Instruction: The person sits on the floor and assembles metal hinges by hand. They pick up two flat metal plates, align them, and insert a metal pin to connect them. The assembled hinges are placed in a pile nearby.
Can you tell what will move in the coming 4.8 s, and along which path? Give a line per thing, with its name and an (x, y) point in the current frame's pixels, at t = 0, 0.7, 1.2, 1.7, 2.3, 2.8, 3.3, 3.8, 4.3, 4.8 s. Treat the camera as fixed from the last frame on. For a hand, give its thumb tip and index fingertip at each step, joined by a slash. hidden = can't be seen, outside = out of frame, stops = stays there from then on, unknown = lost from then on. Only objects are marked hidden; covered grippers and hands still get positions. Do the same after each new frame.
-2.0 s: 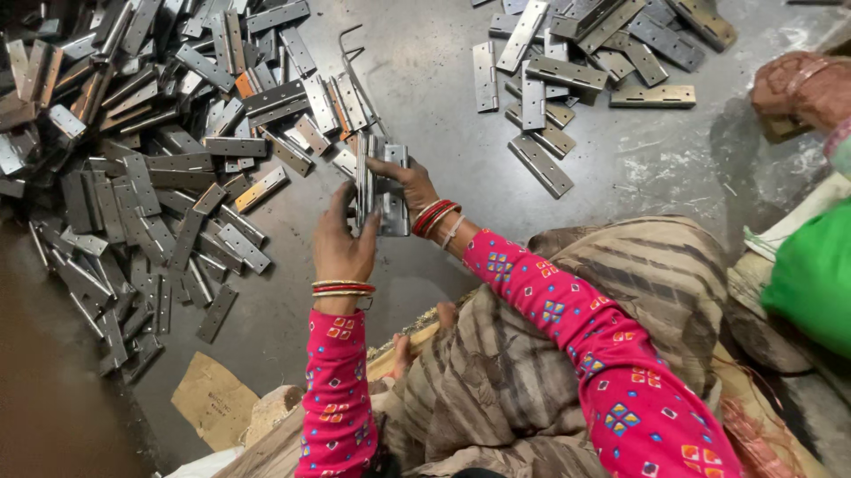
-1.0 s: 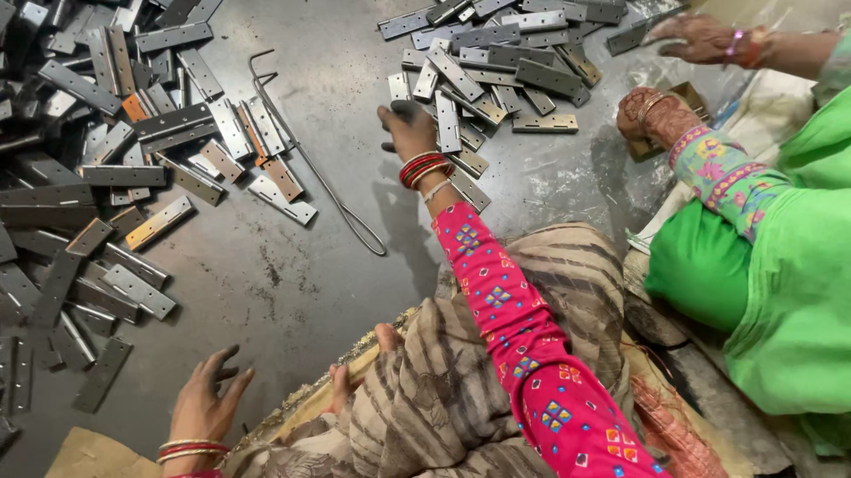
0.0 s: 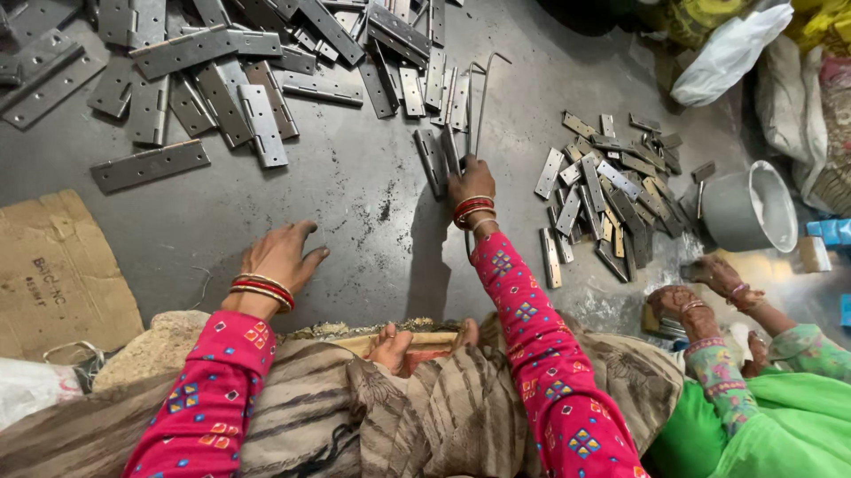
small bunch of metal hinges: (433, 159) (416, 178) (427, 154) (341, 225) (344, 241) (382, 208) (388, 215) (388, 211) (397, 219) (592, 226)
left hand: (324, 251)/(311, 228) (326, 252)/(313, 232) (323, 240)/(306, 222) (305, 218)/(292, 208) (305, 216)/(292, 207) (302, 214)/(294, 207) (308, 218)/(301, 209) (316, 225)/(305, 213) (321, 234)/(311, 219) (327, 231)/(318, 216)
right hand: (450, 172)/(463, 163) (424, 198)/(437, 183) (429, 173)/(436, 166) (355, 244)/(360, 231) (357, 264)/(362, 250) (376, 224)/(386, 210) (380, 221)/(388, 212) (379, 222)/(390, 210) (387, 230)/(400, 224) (612, 220)/(606, 220)

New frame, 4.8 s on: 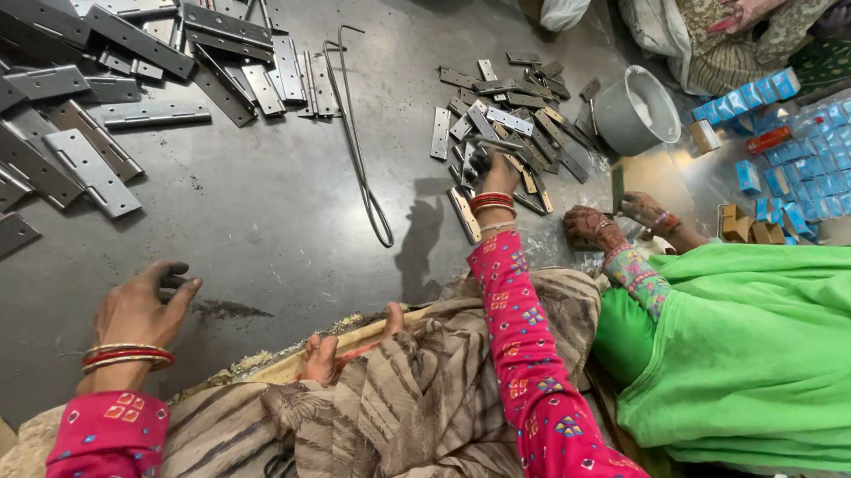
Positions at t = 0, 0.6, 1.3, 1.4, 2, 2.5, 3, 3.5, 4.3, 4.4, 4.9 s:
bent wire hook tool: (354, 139) (335, 122) (229, 33) (223, 41) (315, 144) (241, 161) (332, 116) (268, 216) (111, 97) (121, 100) (221, 203)
left hand: (194, 282)/(180, 270) (202, 297)/(182, 285) (206, 296)/(186, 284) (205, 296)/(185, 284) (201, 299)/(180, 286) (204, 300)/(179, 287) (206, 301)/(183, 287) (203, 304)/(179, 288) stops
right hand: (491, 150)/(487, 151) (354, 199)/(367, 191) (263, 127)/(254, 87) (260, 145)/(250, 104) (355, 204)/(348, 179) (294, 243)/(281, 205) (361, 181)/(359, 154) (344, 284)/(326, 247) (235, 164)/(204, 137) (243, 164)/(216, 139) (339, 265)/(314, 234)

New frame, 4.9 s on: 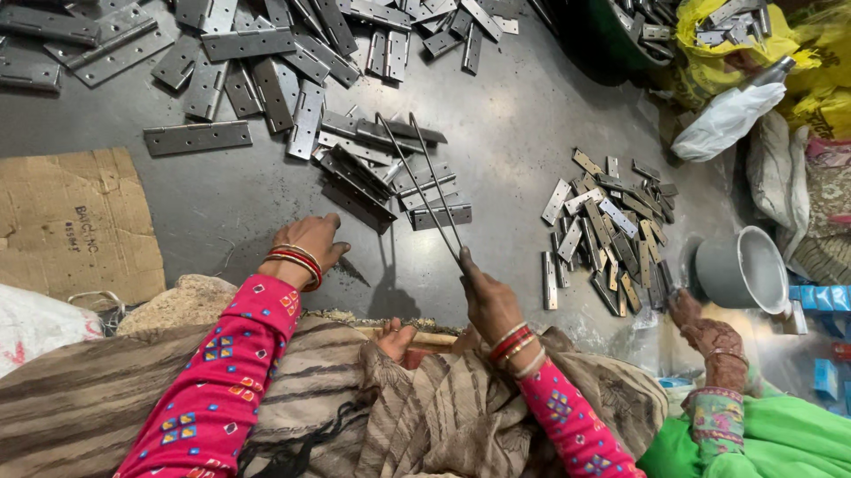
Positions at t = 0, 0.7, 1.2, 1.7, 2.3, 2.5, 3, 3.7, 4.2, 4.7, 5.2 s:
bent wire hook tool: (428, 190) (506, 182) stops
thick stack of metal hinges: (356, 183) (356, 183) (341, 201) (335, 197) (302, 193) (286, 183) (278, 203) (282, 210) (284, 213) (271, 213) (285, 214)
left hand: (345, 247)/(331, 227) (345, 247)/(330, 226) (344, 241)/(327, 223) (355, 208)/(353, 207) (350, 192)/(348, 197) (331, 186)/(335, 187) (317, 183)/(320, 184) (331, 184)/(327, 184) (333, 189)/(334, 193) (340, 188)/(331, 197) (336, 192)/(326, 198)
right hand: (462, 282)/(462, 247) (494, 242)/(504, 216) (360, 222)/(370, 214) (370, 224)/(370, 224) (356, 236)/(354, 227) (372, 221)/(374, 220) (367, 221)/(373, 220) (347, 232)/(349, 228) (399, 189)/(415, 166) (392, 197)/(393, 198) (359, 186)/(373, 178)

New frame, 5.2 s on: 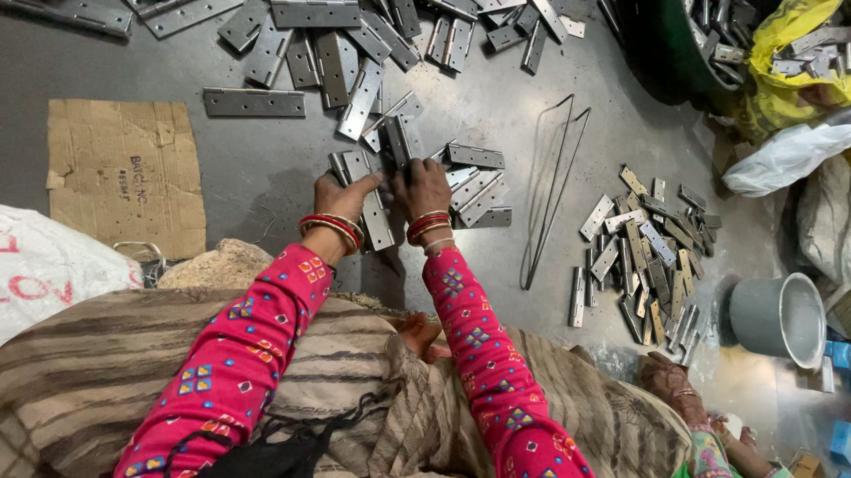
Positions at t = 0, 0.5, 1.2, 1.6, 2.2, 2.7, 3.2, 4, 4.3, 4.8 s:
thick stack of metal hinges: (363, 197) (360, 197) (368, 202) (370, 200) (369, 202) (381, 217) (380, 207) (613, 280) (619, 262) hidden
bunch of steel hinges: hidden hidden (421, 204) (421, 204) (421, 204) (421, 204) (421, 204) (442, 214) (442, 210) (417, 209)
left hand: (377, 175)/(365, 179) (382, 170)/(368, 172) (381, 185)/(370, 184) (384, 184)/(370, 182) (382, 180)/(374, 183) (366, 150)/(376, 186) (395, 191)/(388, 186) (408, 216)/(398, 205) (407, 220)/(395, 205) (401, 208)/(390, 193)
right hand: (396, 173)/(412, 166) (414, 199)/(405, 200) (445, 195)/(463, 175) (466, 200)/(468, 201) (497, 196)/(507, 188) (396, 214)/(400, 196) (388, 239)/(376, 223) (643, 270)/(616, 268) (612, 252)/(608, 250) (431, 225)/(442, 203)

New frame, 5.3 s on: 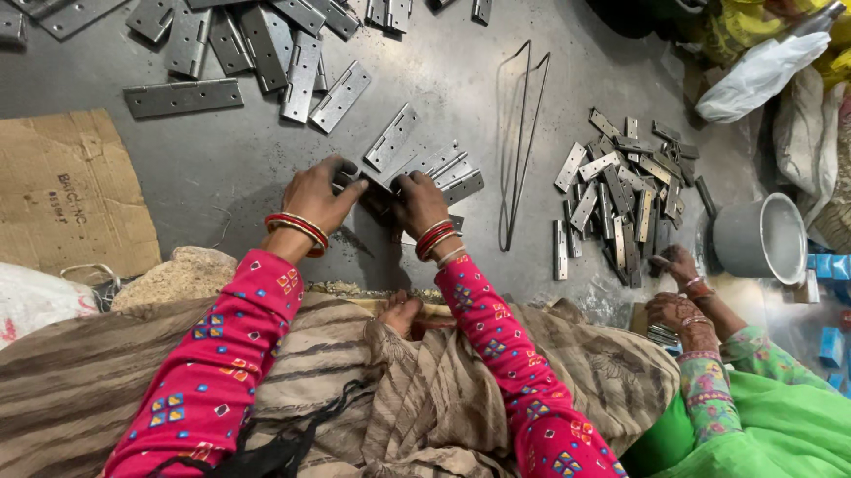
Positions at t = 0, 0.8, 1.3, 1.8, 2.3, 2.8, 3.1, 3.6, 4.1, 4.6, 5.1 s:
bunch of steel hinges: (376, 189) (377, 175) (382, 156) (372, 189) (374, 207) (406, 197) (473, 218) (660, 212) hidden hidden hidden
left hand: (364, 183)/(349, 170) (364, 190)/(347, 178) (366, 194)/(350, 178) (366, 195)/(350, 180) (365, 195)/(348, 178) (360, 200)/(345, 184) (364, 206)/(351, 186) (370, 208)/(357, 190) (359, 215)/(344, 195) stops
right hand: (394, 201)/(398, 186) (407, 183)/(400, 172) (402, 166)/(393, 120) (393, 188)/(386, 178) (388, 224)/(383, 200) (404, 214)/(411, 196) (484, 205)/(474, 204) (671, 206)/(675, 201) (446, 245)/(448, 221) (435, 252)/(434, 235) (432, 246)/(440, 233)

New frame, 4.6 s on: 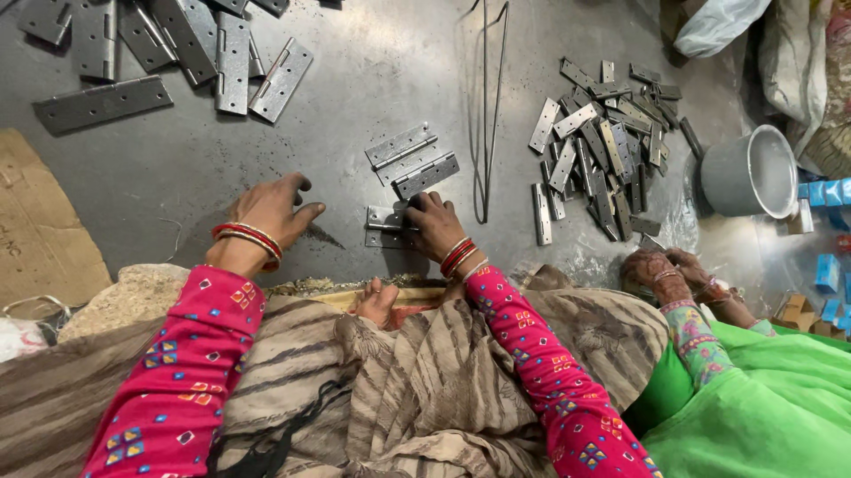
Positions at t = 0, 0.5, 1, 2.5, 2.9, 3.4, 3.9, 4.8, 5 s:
steel butt hinge: (391, 226) (394, 218) (394, 226) (412, 191) (410, 207) (402, 219) stops
steel butt hinge: (425, 175) (425, 175) (425, 175) (413, 176) (413, 198) (402, 212) stops
steel butt hinge: (403, 153) (403, 153) (403, 153) (403, 153) (403, 153) (403, 153) (384, 167) (378, 170) (397, 172)
right hand: (410, 234)/(407, 216) (407, 229)/(414, 214) (406, 239)/(407, 213) (434, 190)/(426, 170) (426, 216)/(428, 195) (408, 211)/(408, 192) (394, 168)/(400, 158) (395, 184)/(392, 157) (409, 178)/(408, 170)

